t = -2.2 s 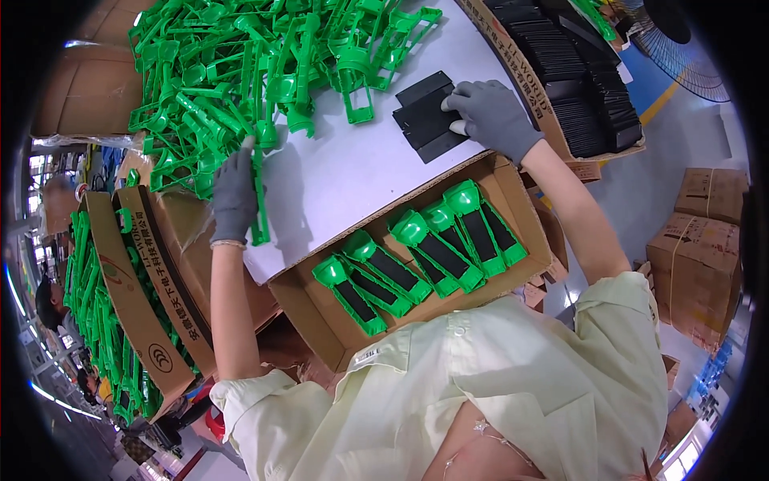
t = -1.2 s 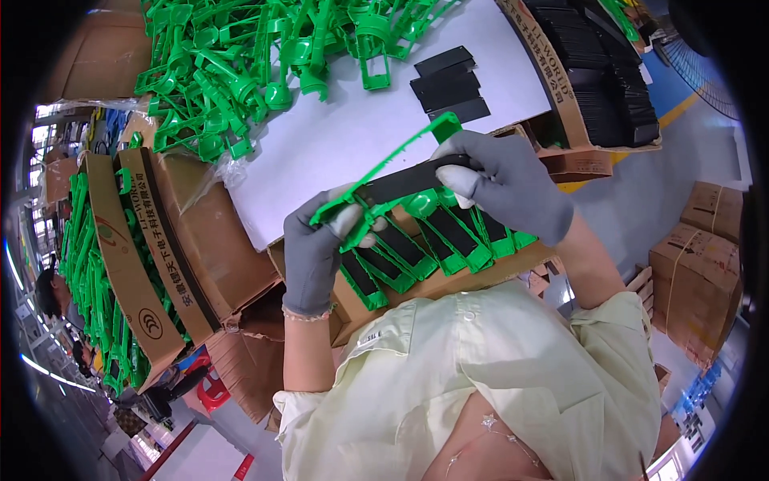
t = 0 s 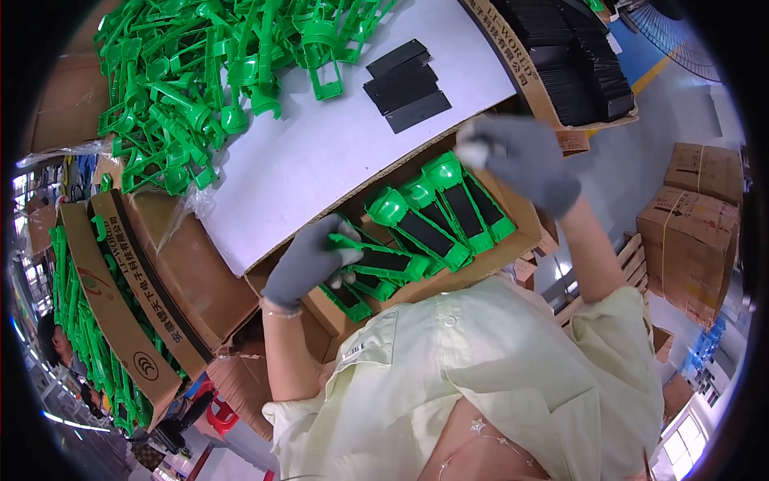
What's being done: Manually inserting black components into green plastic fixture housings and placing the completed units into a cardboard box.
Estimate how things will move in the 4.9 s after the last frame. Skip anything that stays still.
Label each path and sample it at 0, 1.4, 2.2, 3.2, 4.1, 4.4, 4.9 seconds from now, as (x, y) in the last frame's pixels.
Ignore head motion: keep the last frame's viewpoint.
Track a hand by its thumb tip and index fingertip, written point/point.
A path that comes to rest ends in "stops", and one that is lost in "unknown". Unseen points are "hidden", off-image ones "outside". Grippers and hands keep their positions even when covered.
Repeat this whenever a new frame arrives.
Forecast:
green plastic housing: (380, 259) (389, 246) stops
green plastic housing: hidden (354, 175) (379, 178) (418, 247) (441, 222) stops
green plastic housing: hidden hidden hidden hidden hidden (263, 120) (300, 183)
green plastic housing: hidden hidden hidden hidden hidden (248, 85) (269, 137)
black rectangular plate: (384, 260) (396, 249) stops
black rectangular plate: (418, 112) (380, 165) (403, 179) (426, 249) (449, 226) stops
black rectangular plate: hidden hidden hidden (419, 86) (410, 101) (428, 85) (454, 120)
left hand: (364, 246)/(355, 239) (304, 200)/(311, 178) (339, 206)/(343, 184) (402, 249)/(398, 236) (272, 83)/(255, 75) (279, 160)/(270, 155) (342, 165)/(355, 143)
right hand: (466, 170)/(465, 149) (400, 155)/(401, 145) (417, 175)/(425, 154) (457, 248)/(470, 236) (410, 113)/(407, 91) (422, 101)/(418, 74) (455, 110)/(459, 103)

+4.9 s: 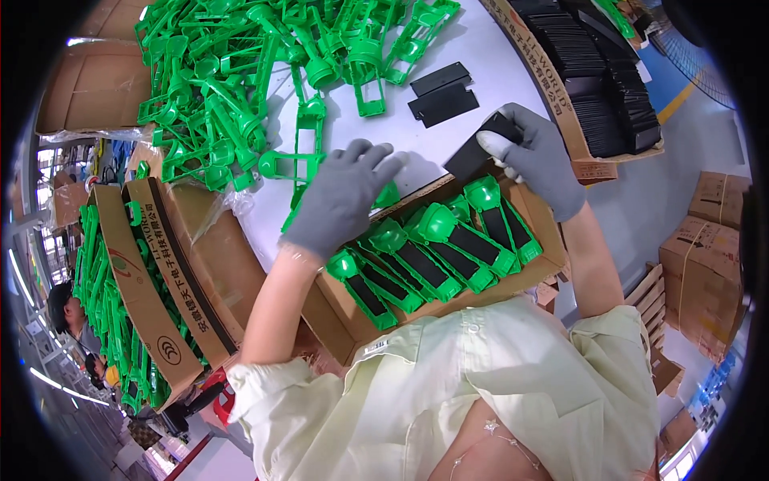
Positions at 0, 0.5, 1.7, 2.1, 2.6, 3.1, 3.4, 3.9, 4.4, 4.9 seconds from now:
green plastic housing: (336, 198) (322, 200) (413, 223) (410, 225) (398, 276) (335, 307) (342, 306) stops
green plastic housing: (300, 166) (300, 166) (300, 166) (300, 166) (300, 166) (300, 166) (300, 166) (285, 149) (392, 215) (410, 217)
black rectangular plate: (482, 147) (482, 175) (435, 212) (426, 214) (405, 276) (337, 311) (342, 302) stops
black rectangular plate: (448, 107) (448, 107) (448, 107) (448, 107) (448, 107) (448, 107) (448, 107) (465, 109) (427, 205) (431, 214)
left hand: (376, 184)/(389, 163) (274, 206)/(272, 189) (380, 239)/(385, 218) (393, 239)/(393, 217) (375, 283)/(372, 269) (317, 298)/(306, 277) (272, 207)/(274, 173) (266, 188)/(258, 169) (360, 241)/(366, 219) (378, 242)/(383, 223)
right hand: (484, 138)/(487, 130) (495, 167)/(492, 154) (451, 204)/(451, 194) (447, 207)/(462, 180) (433, 264)/(444, 245) (457, 145)/(462, 124) (469, 106)/(463, 88) (486, 115)/(485, 111) (453, 195)/(449, 179) (455, 202)/(453, 189)

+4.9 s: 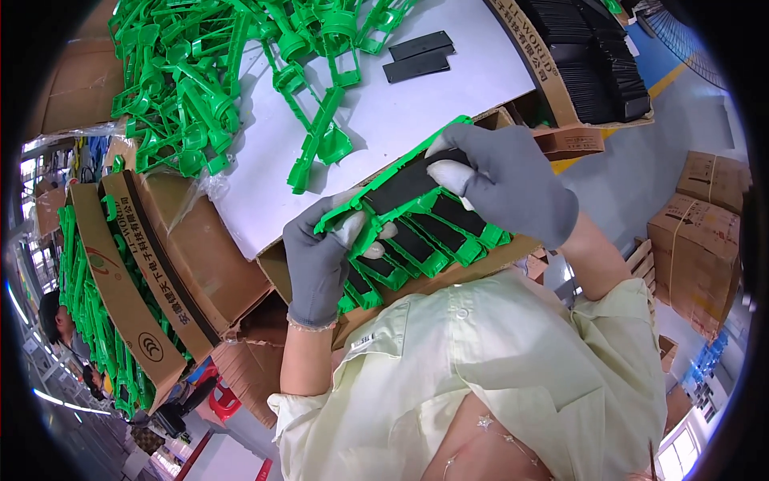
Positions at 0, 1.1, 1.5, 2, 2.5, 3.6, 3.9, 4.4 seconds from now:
green plastic housing: (392, 184) (444, 211) (489, 207) (493, 200) stops
green plastic housing: (315, 141) (315, 141) (315, 141) (315, 141) (330, 145) (232, 79) (292, 152) (239, 167)
green plastic housing: (312, 115) (312, 115) (312, 115) (312, 115) (312, 115) (322, 157) (376, 112) (382, 112)
black rectangular plate: (415, 182) (455, 215) (495, 210) stops
black rectangular plate: (419, 44) (419, 44) (419, 44) (421, 46) (425, 35) (352, 140) (400, 105) (408, 127)
left hand: (358, 214)/(363, 193) (431, 214)/(432, 198) (477, 192)/(471, 178) (362, 136)/(351, 120) (320, 177)/(300, 172) (239, 126)/(225, 133) (280, 191)/(257, 181) (247, 202)/(242, 192)
right hand: (440, 168)/(437, 154) (488, 208)/(493, 195) (522, 228)/(530, 216) (427, 47)/(421, 31) (438, 41)/(447, 29) (383, 147)/(386, 132) (415, 114)/(424, 100) (419, 145)/(422, 134)

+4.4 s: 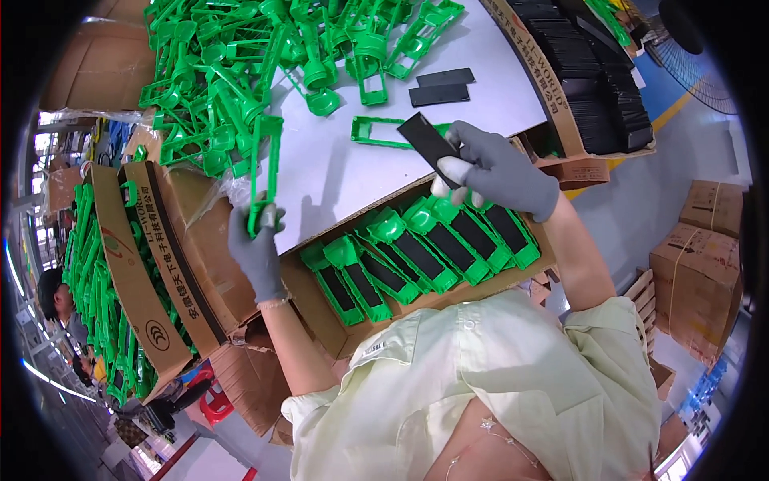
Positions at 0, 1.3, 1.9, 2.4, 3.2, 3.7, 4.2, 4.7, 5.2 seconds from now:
green plastic housing: (264, 172) (437, 203) (463, 252) (528, 235) (519, 201) (491, 213) hidden hidden hidden
green plastic housing: (402, 135) (402, 135) (402, 135) (402, 135) (402, 135) (402, 135) (403, 137) (396, 163) (343, 154)
black rectangular plate: (433, 149) (453, 202) (468, 255) (532, 238) (525, 208) hidden hidden hidden hidden
black rectangular plate: (445, 77) (445, 77) (445, 77) (445, 77) (445, 77) (445, 77) (442, 82) (429, 94) (502, 127)
left hand: (270, 206)/(265, 196) (410, 227)/(418, 227) (439, 268)/(443, 256) (509, 226)/(506, 216) (500, 254)/(507, 235) (493, 236)/(502, 213) (361, 125)/(346, 103) (427, 151)/(442, 127) (312, 187)/(310, 174)
right hand: (442, 166)/(443, 156) (459, 210)/(479, 146) (490, 253)/(493, 231) (540, 252)/(547, 258) (537, 232)/(541, 208) (510, 255)/(525, 218) (452, 93)/(450, 79) (428, 103)/(417, 86) (496, 107)/(489, 88)

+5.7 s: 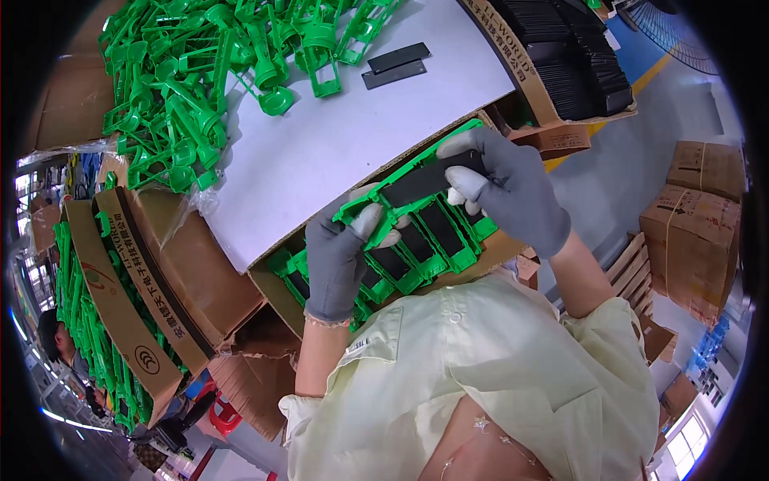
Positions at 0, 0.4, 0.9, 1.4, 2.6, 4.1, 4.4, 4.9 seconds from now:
green plastic housing: (406, 180) (401, 192) (449, 229) (464, 198) (463, 195) hidden hidden hidden
green plastic housing: (320, 60) (320, 60) (320, 60) (320, 60) (302, 167) (401, 178) (402, 191) (478, 213)
black rectangular plate: (430, 179) (422, 190) (456, 229) (473, 215) (471, 209) hidden hidden hidden
black rectangular plate: (399, 57) (399, 57) (399, 57) (399, 57) (422, 94) (419, 182) (418, 188) (481, 218)
left hand: (373, 206)/(379, 188) (395, 205)/(398, 195) (434, 228)/(435, 214) (457, 181)/(442, 150) (293, 128)/(314, 97) (374, 205)/(375, 184) (381, 202)/(380, 184) (464, 196)/(457, 178)
right hand: (454, 175)/(443, 155) (441, 184)/(437, 168) (483, 222)/(487, 213) (504, 168)/(510, 153) (400, 80)/(401, 77) (435, 173)/(437, 163) (456, 157)/(474, 113) (506, 231)/(517, 224)

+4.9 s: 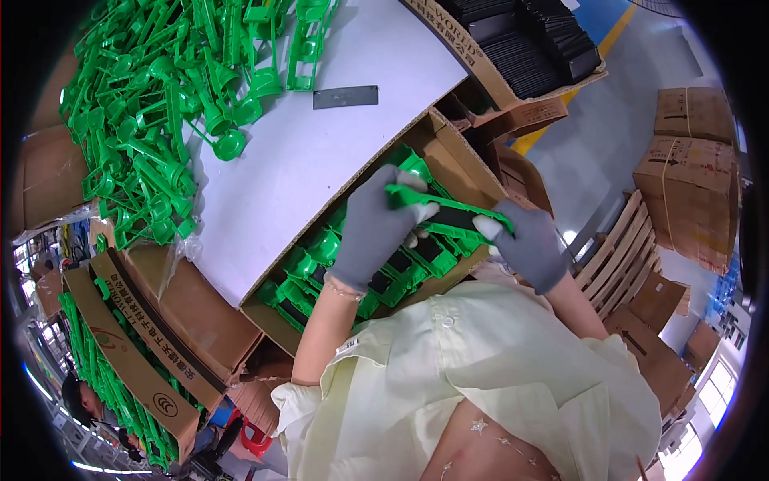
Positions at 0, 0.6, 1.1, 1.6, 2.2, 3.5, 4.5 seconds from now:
green plastic housing: (449, 214) (450, 191) (450, 191) hidden hidden hidden hidden
green plastic housing: (308, 46) (308, 46) (284, 90) (324, 167) (360, 188) (422, 203) hidden
black rectangular plate: (454, 218) (461, 197) (461, 197) hidden hidden hidden hidden
black rectangular plate: (345, 97) (349, 97) (361, 98) (336, 163) (375, 185) (444, 204) hidden
stack of black plates: hidden hidden hidden hidden hidden (518, 64) (459, 7)
left hand: (428, 202)/(418, 185) (299, 37)/(300, 11) (263, 66)/(266, 38) (288, 201)/(294, 180) (342, 208)/(340, 188) (413, 184)/(387, 151) (326, 47)/(312, 27)
right hand: (481, 227)/(493, 217) (366, 102)/(374, 83) (377, 108)/(388, 89) (366, 147)/(367, 135) (410, 157)/(433, 115) (517, 53)/outside (496, 25)/outside

